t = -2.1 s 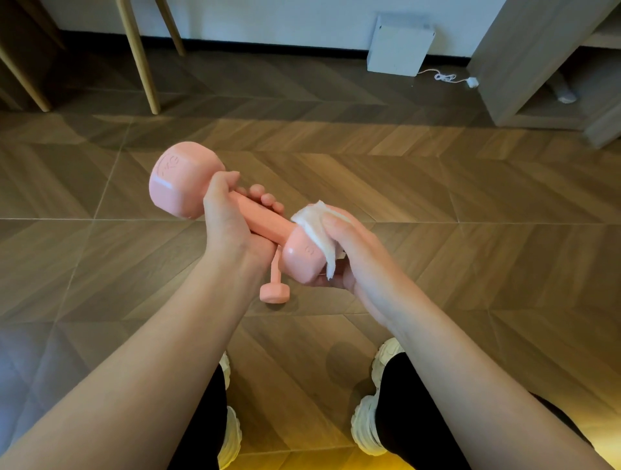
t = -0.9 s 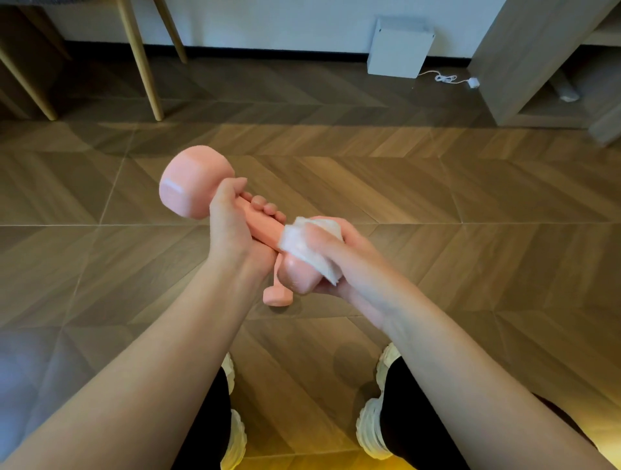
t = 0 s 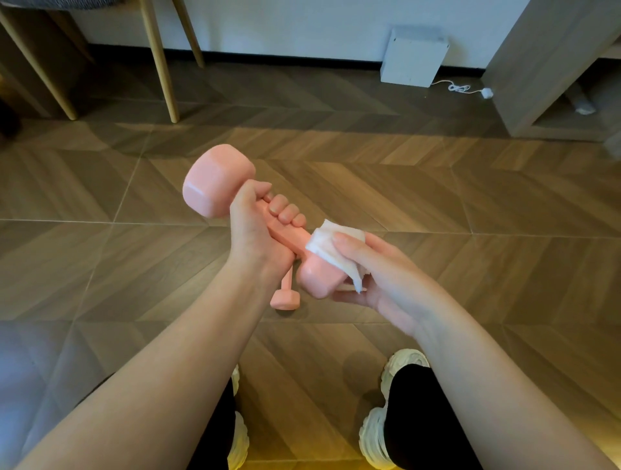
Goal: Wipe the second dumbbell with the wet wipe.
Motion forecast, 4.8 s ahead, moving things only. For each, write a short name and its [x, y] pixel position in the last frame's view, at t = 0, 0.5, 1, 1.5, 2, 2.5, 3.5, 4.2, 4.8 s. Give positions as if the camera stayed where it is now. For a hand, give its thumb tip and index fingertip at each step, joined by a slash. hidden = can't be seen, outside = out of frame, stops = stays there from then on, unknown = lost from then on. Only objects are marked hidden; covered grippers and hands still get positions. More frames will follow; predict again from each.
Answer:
pink 1 kg dumbbell: [272, 223] [298, 230] [300, 230] [299, 230] [301, 223] [296, 226] [305, 232] [316, 233] [311, 230]
white wet wipe: [338, 248] [347, 277] [336, 284] [332, 282] [336, 279] [324, 287] [331, 283] [333, 284] [342, 283]
left hand: [275, 189]/[264, 203] [320, 207]/[305, 216] [326, 188]/[311, 210] [330, 190]/[310, 218] [327, 174]/[321, 194] [284, 153]/[313, 207] [263, 151]/[328, 211] [317, 163]/[335, 217] [273, 151]/[339, 209]
right hand: [329, 240]/[320, 240] [329, 264]/[312, 268] [321, 270]/[309, 272] [312, 263]/[297, 276] [322, 264]/[309, 266] [316, 271]/[307, 280] [309, 262]/[301, 276] [320, 264]/[311, 273] [322, 265]/[307, 267]

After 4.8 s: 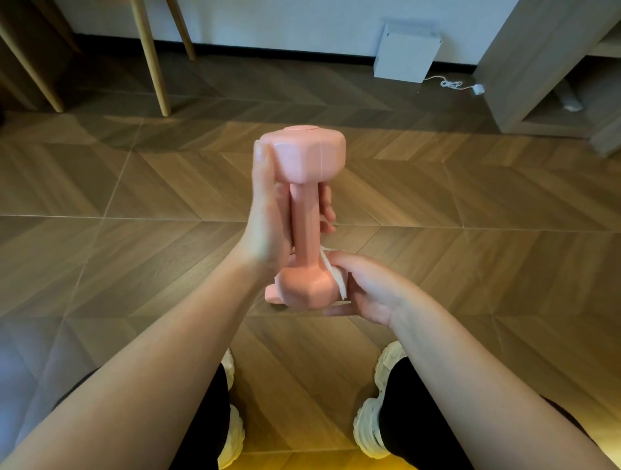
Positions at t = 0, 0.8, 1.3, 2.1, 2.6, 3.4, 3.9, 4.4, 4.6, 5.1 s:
pink 1 kg dumbbell: [306, 221] [310, 231] [310, 262] [304, 268] [301, 271] [304, 269] [304, 265] [305, 259] stops
white wet wipe: [337, 274] [341, 277] [402, 206] [373, 210] [369, 207] [373, 205] [379, 213] [389, 218] [384, 206] [381, 214]
left hand: [268, 140]/[334, 199] [265, 145]/[330, 211] [339, 196]/[331, 255] [349, 222]/[319, 275] [352, 222]/[325, 280] [349, 207]/[330, 265] [338, 195]/[329, 256] [335, 183]/[323, 251] [346, 204]/[320, 261] [321, 182]/[331, 248]
right hand: [317, 256]/[302, 259] [309, 266]/[301, 281] [394, 207]/[395, 220] [377, 212]/[355, 230] [377, 213]/[352, 232] [381, 213]/[362, 234] [385, 218]/[358, 221] [396, 217]/[365, 226] [387, 209]/[362, 228] [387, 214]/[359, 226]

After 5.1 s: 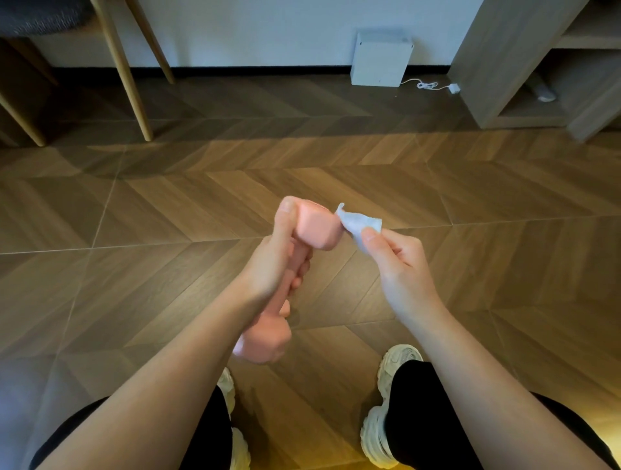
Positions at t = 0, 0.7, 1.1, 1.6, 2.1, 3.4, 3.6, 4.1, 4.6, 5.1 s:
pink 1 kg dumbbell: [288, 278] [277, 278] [275, 276] [271, 256] [264, 218] [239, 231] [236, 232] [238, 228] [237, 226] [233, 233]
white wet wipe: [358, 226] [354, 224] [351, 221] [349, 281] [343, 256] [317, 258] [298, 259] [310, 249] [310, 255] [294, 263]
left hand: [295, 201]/[314, 263] [325, 229]/[302, 285] [338, 249]/[312, 280] [337, 286]/[303, 256] [274, 183]/[278, 201] [241, 197]/[229, 217] [242, 202]/[228, 222] [243, 196]/[229, 218] [228, 183]/[226, 205] [229, 195]/[224, 217]
right hand: [364, 226]/[339, 239] [357, 228]/[334, 221] [348, 227]/[328, 240] [317, 257]/[317, 264] [318, 238]/[315, 239] [298, 256]/[280, 254] [282, 255]/[279, 251] [298, 241]/[285, 240] [297, 250]/[291, 227] [274, 273]/[289, 236]

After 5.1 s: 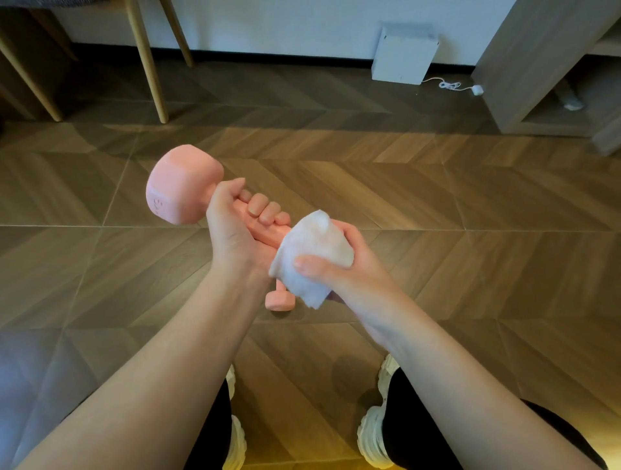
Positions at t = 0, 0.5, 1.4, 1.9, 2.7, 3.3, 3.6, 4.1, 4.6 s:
pink 1 kg dumbbell: [250, 221] [257, 220] [253, 224] [252, 227] [261, 223] [258, 224] [267, 223] stops
white wet wipe: [312, 256] [320, 245] [319, 258] [322, 261] [337, 251] [323, 255] [337, 256] [320, 259] [333, 250]
left hand: [249, 182]/[243, 204] [257, 187]/[250, 206] [248, 182]/[246, 203] [246, 188]/[244, 208] [251, 180]/[250, 204] [248, 178]/[251, 201] [254, 178]/[256, 201] [256, 184]/[253, 209] [261, 184]/[257, 208]
right hand: [292, 265]/[307, 228] [305, 236]/[306, 232] [301, 265]/[310, 226] [306, 274]/[307, 225] [322, 251]/[304, 236] [305, 269]/[311, 222] [318, 270]/[321, 218] [299, 270]/[315, 221] [320, 245]/[312, 231]

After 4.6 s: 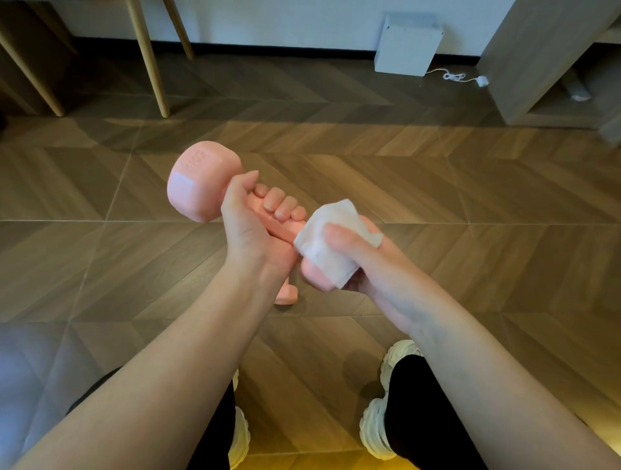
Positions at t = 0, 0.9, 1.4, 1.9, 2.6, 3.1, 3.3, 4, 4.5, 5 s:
white wet wipe: [335, 240] [333, 243] [338, 236] [353, 242] [336, 242] [347, 249] [333, 236] [331, 239] [339, 237] [347, 240]
left hand: [262, 175]/[258, 199] [266, 171]/[262, 196] [264, 174]/[257, 195] [268, 176]/[264, 195] [264, 178]/[258, 201] [258, 172]/[253, 195] [258, 169]/[254, 193] [261, 175]/[255, 198] [262, 173]/[257, 195] [257, 163]/[260, 187]
right hand: [321, 235]/[313, 222] [316, 241]/[327, 209] [326, 222]/[314, 221] [334, 229]/[317, 234] [325, 232]/[310, 229] [331, 248]/[316, 217] [322, 223]/[307, 223] [322, 233]/[316, 215] [328, 233]/[322, 206] [337, 228]/[318, 223]

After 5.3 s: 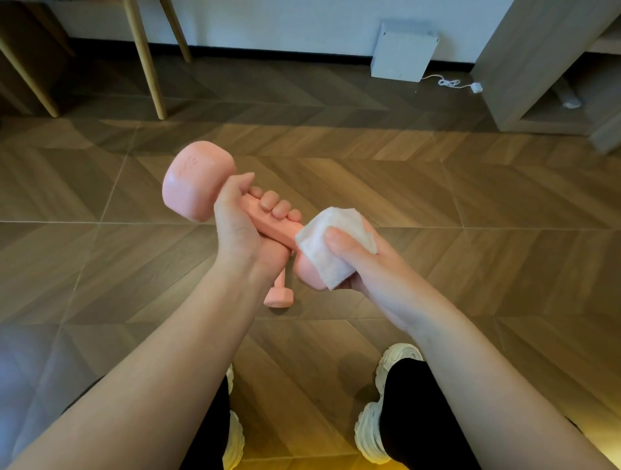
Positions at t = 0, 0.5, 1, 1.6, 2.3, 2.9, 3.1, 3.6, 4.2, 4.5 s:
pink 1 kg dumbbell: [263, 217] [260, 218] [292, 229] [293, 220] [304, 232] [296, 226] [296, 222] [299, 226] [303, 223] [300, 227]
white wet wipe: [335, 244] [348, 238] [336, 256] [327, 272] [331, 279] [328, 273] [324, 269] [330, 273] [330, 266] [328, 271]
left hand: [258, 175]/[255, 197] [257, 175]/[254, 198] [317, 187]/[299, 217] [292, 149]/[312, 185] [275, 151]/[332, 217] [279, 146]/[315, 204] [260, 133]/[317, 201] [252, 139]/[323, 203] [288, 145]/[320, 202] [262, 143]/[321, 200]
right hand: [323, 234]/[313, 222] [341, 226]/[321, 221] [317, 257]/[303, 255] [314, 264]/[297, 264] [312, 272]/[297, 271] [312, 267]/[307, 267] [309, 263]/[301, 262] [311, 263]/[300, 265] [314, 259]/[308, 268] [309, 261]/[297, 266]

